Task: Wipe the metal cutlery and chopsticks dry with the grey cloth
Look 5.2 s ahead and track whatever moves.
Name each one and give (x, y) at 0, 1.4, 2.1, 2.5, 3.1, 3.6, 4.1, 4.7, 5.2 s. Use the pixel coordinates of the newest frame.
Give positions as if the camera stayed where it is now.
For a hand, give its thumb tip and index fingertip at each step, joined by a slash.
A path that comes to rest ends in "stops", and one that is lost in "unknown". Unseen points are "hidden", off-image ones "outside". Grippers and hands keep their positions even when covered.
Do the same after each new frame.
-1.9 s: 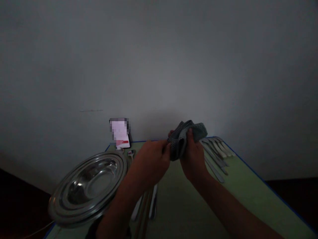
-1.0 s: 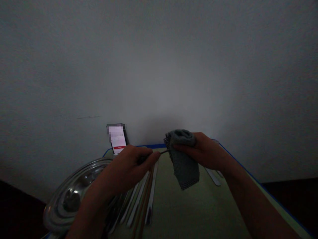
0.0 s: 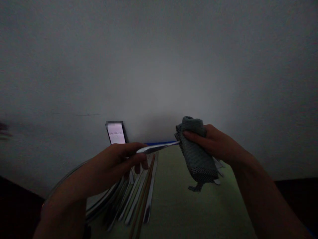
grey cloth: (196, 151) (190, 152) (181, 153) (183, 152) (181, 150) (184, 153) (182, 147) (190, 134) (193, 139)
metal spoon: (168, 144) (168, 146) (162, 146) (163, 145) (162, 144) (165, 147) (163, 142) (177, 150) (158, 121)
left hand: (146, 157)/(151, 160) (163, 147)/(149, 166) (157, 145)/(147, 160) (153, 144)/(139, 163) (155, 144)/(140, 162) (160, 148)/(143, 164) (156, 144)/(137, 160) (179, 153)/(180, 167) (151, 136)/(148, 152)
right hand: (183, 135)/(185, 144) (178, 137)/(177, 144) (171, 143)/(168, 142) (175, 138)/(173, 144) (175, 133)/(173, 142) (174, 143)/(172, 146) (174, 135)/(174, 143) (194, 117)/(182, 125) (198, 117)/(181, 124)

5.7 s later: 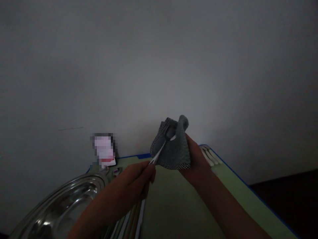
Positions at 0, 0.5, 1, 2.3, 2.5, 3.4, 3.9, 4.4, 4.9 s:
grey cloth: (173, 146) (168, 155) (189, 182) (168, 146) (167, 146) (166, 183) (178, 177) (175, 180) (170, 168)
metal spoon: (161, 149) (149, 152) (156, 179) (157, 170) (153, 167) (145, 154) (147, 160) (148, 164) (147, 166)
left hand: (157, 166)/(154, 182) (138, 159)/(126, 180) (144, 189)/(139, 202) (156, 178)/(153, 192) (152, 171)/(152, 179) (142, 159)/(146, 158) (132, 162)/(139, 149) (145, 175)/(147, 155) (144, 177)/(144, 157)
right hand: (178, 126)/(168, 130) (164, 147)/(162, 142) (178, 175)/(176, 176) (174, 134)/(165, 135) (174, 135)/(165, 135) (153, 174)/(155, 181) (165, 167)/(166, 172) (160, 170)/(162, 174) (160, 153)/(158, 153)

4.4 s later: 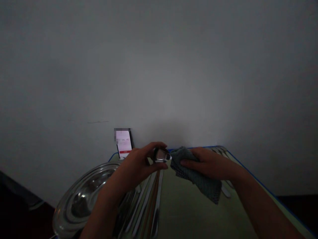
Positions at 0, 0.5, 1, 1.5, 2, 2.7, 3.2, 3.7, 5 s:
grey cloth: (195, 174) (190, 162) (190, 181) (212, 172) (197, 184) (189, 171) (182, 142) (172, 155) (178, 150)
metal spoon: (168, 157) (168, 158) (165, 158) (162, 152) (167, 159) (152, 138) (164, 141) hidden (168, 160)
left hand: (166, 166)/(167, 148) (166, 168)/(165, 150) (169, 173)/(169, 152) (152, 162)/(149, 142) (174, 174)/(173, 146) (144, 131)/(148, 130) (163, 144)/(162, 145) (169, 155)/(172, 163) (172, 167)/(176, 171)
right hand: (181, 164)/(181, 168) (181, 147)/(177, 148) (174, 163)/(173, 168) (195, 155)/(192, 161) (176, 164)/(178, 171) (182, 150)/(180, 159) (195, 128)/(184, 129) (173, 144)/(169, 142) (181, 140)/(182, 135)

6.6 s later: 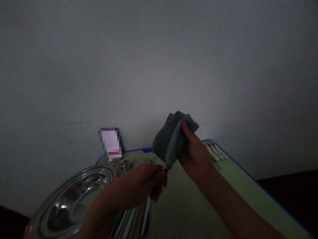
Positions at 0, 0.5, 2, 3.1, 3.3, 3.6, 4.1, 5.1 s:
grey cloth: (172, 137) (169, 142) (178, 175) (195, 190) (197, 188) (194, 195) (190, 198) (190, 198)
metal spoon: (164, 168) hidden (155, 153) (208, 155) (213, 146) (210, 144) (210, 144) (217, 146)
left hand: (166, 172)/(163, 191) (160, 162)/(158, 176) (157, 155)/(155, 164) (187, 179)/(187, 170) (188, 188)/(190, 181) (189, 180)/(187, 180) (196, 152)/(192, 143) (192, 151)/(187, 144)
right hand: (182, 123)/(174, 122) (176, 129)/(168, 134) (162, 163)/(162, 165) (213, 163)/(208, 161) (215, 152)/(214, 156) (213, 147)/(213, 151) (217, 141)/(217, 146) (202, 144)/(204, 148)

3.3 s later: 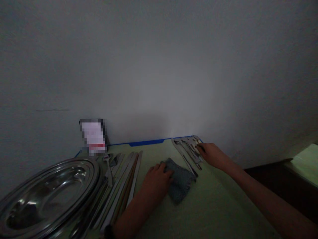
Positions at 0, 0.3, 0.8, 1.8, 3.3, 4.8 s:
grey cloth: (179, 181) (175, 187) (172, 190) (172, 190) (172, 190) (151, 189)
metal spoon: (109, 170) (109, 170) (109, 170) (109, 170) (109, 170) (116, 164)
left hand: (170, 179)/(172, 174) (171, 172)/(170, 173) (180, 148)/(178, 139) (177, 146)/(173, 140) (165, 156)/(165, 152) (131, 168)/(134, 171)
right hand: (196, 147)/(195, 151) (196, 143)/(196, 147) (199, 138)/(199, 142) (186, 140)/(188, 144) (175, 150)/(179, 150) (147, 174)/(150, 168)

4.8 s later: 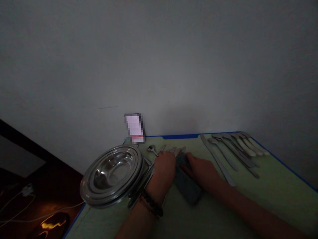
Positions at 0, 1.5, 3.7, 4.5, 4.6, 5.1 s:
grey cloth: (187, 181) (179, 165) hidden (199, 105) (190, 125) (191, 130)
metal spoon: (155, 152) (179, 123) (176, 116) (179, 129) (178, 129) (173, 128)
left hand: (169, 158)/(171, 160) (175, 130)/(175, 138) (174, 125)/(169, 133) (175, 133)/(173, 142) (173, 132)/(172, 140) (177, 135)/(175, 143)
right hand: (184, 165)/(186, 161) (196, 177)/(189, 172) unknown

